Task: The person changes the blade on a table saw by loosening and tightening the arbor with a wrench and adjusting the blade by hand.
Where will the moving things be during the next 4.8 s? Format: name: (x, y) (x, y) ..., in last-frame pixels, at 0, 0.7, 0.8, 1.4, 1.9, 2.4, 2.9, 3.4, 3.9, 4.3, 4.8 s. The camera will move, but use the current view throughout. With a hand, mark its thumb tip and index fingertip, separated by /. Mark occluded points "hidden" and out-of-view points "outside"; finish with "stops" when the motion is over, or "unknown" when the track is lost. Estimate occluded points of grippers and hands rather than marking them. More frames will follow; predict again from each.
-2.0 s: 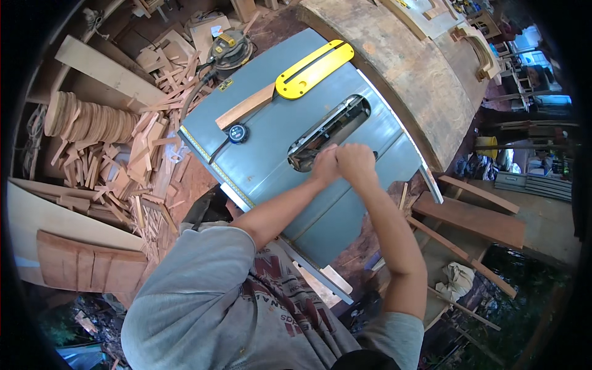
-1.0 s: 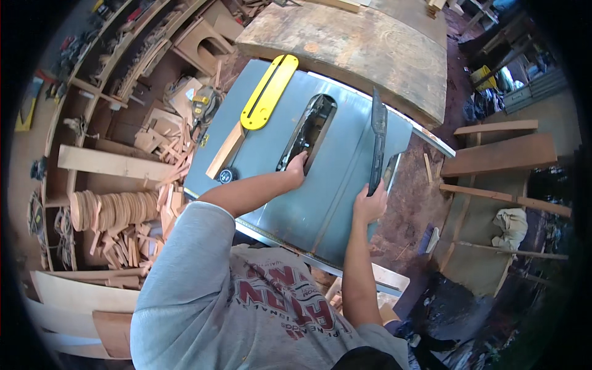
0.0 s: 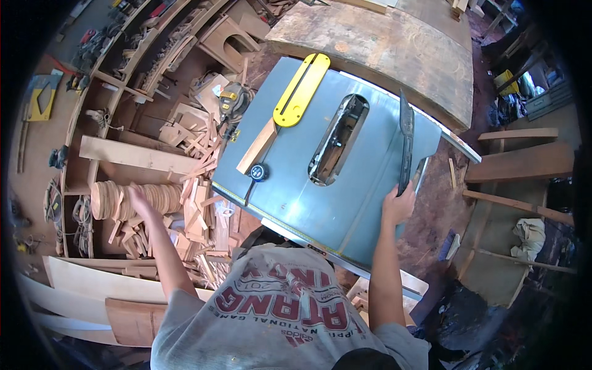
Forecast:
long dark metal tool with a black handle: (407, 142) (404, 147) (400, 148) (353, 138) (353, 134) (355, 134) (347, 149) (337, 166) (346, 157) (395, 151) (403, 157)
left hand: (142, 178)/(147, 171) (347, 182)/(341, 168) (342, 190)/(340, 175) (283, 207)/(284, 196) (258, 215)/(259, 207) (249, 215)/(250, 208) (255, 212)/(256, 203) (316, 205)/(322, 198) (330, 188)/(335, 179) (341, 172)/(339, 165) (335, 151)/(338, 157)
right hand: (399, 189)/(412, 184) (397, 191)/(412, 182) (401, 194)/(414, 180) (362, 148)/(363, 148) (365, 148)/(366, 141) (368, 149)/(369, 144) (355, 150)/(355, 143) (353, 178)/(351, 171) (363, 173)/(362, 166) (435, 192)/(429, 168) (389, 205)/(403, 196)

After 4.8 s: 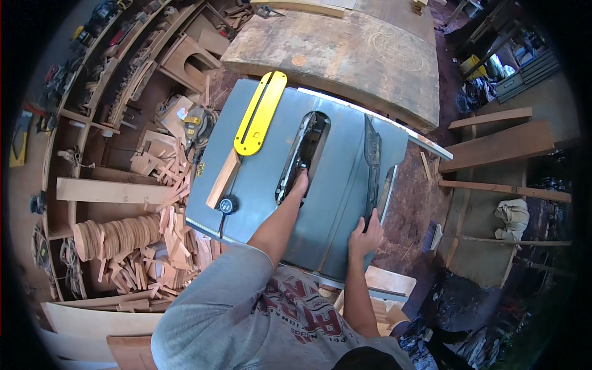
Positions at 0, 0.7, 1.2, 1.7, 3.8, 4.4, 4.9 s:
left hand: (304, 168)/(309, 172) (312, 170)/(313, 176) (311, 167)/(306, 177) (314, 165)/(310, 171) (313, 170)/(313, 180) (313, 182)/(313, 188) (304, 208)/(308, 198)

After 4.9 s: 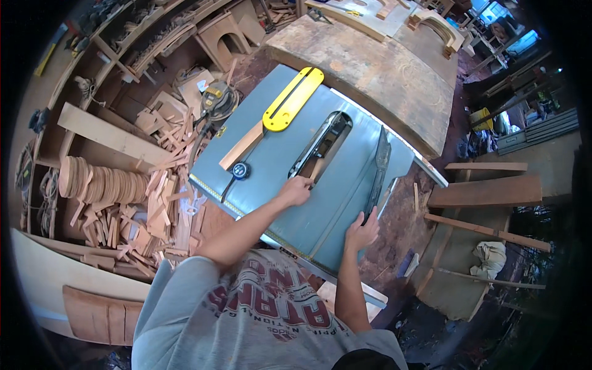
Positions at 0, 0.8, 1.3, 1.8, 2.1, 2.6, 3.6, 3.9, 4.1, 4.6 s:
long dark metal tool with a black handle: (380, 174) (362, 169) (330, 141) (332, 137) (329, 137) (322, 143) (329, 139) (331, 138) (332, 137) (337, 135)
left hand: (306, 191)/(310, 184) (169, 194)/(167, 184) (169, 207)/(169, 199) (177, 209)/(176, 202) (177, 208)/(177, 202) (167, 223)/(166, 217) (195, 200)/(195, 193) (305, 178)/(305, 174) (314, 167)/(315, 170) (313, 165)/(314, 174)
right hand: (362, 214)/(376, 208) (378, 197)/(378, 186) (335, 151)/(337, 152) (340, 147)/(341, 148) (335, 148)/(337, 147) (337, 149)/(337, 144) (335, 145)/(335, 139) (339, 146)/(339, 139) (341, 151)/(341, 144) (341, 145)/(342, 145)

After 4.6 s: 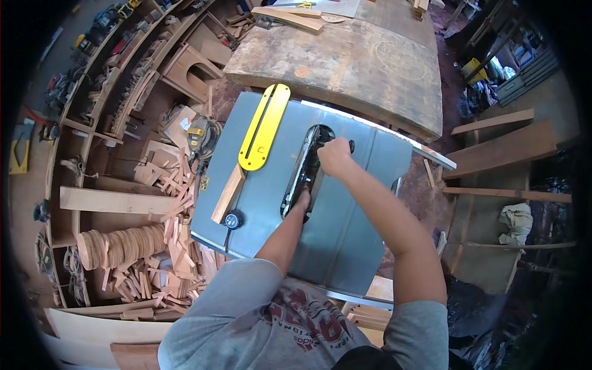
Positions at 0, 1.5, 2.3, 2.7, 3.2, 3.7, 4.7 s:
long dark metal tool with a black handle: (321, 154) (310, 165) (317, 155) (312, 154) (311, 158) (310, 163) (313, 163)
left hand: (309, 184)/(314, 191) (124, 298)/(122, 295) (212, 273)/(212, 268) (214, 270)/(214, 265) (268, 251)/(271, 245) (315, 190)/(312, 186) (307, 180)/(303, 183)

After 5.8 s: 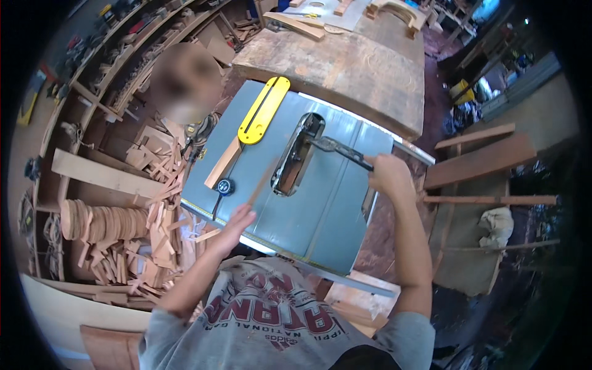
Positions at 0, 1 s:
long dark metal tool with a black handle: (346, 152) (296, 151)
left hand: (251, 212)/(249, 206) (200, 234)/(198, 226)
right hand: (374, 173)/(367, 163) (307, 151)/(308, 148)

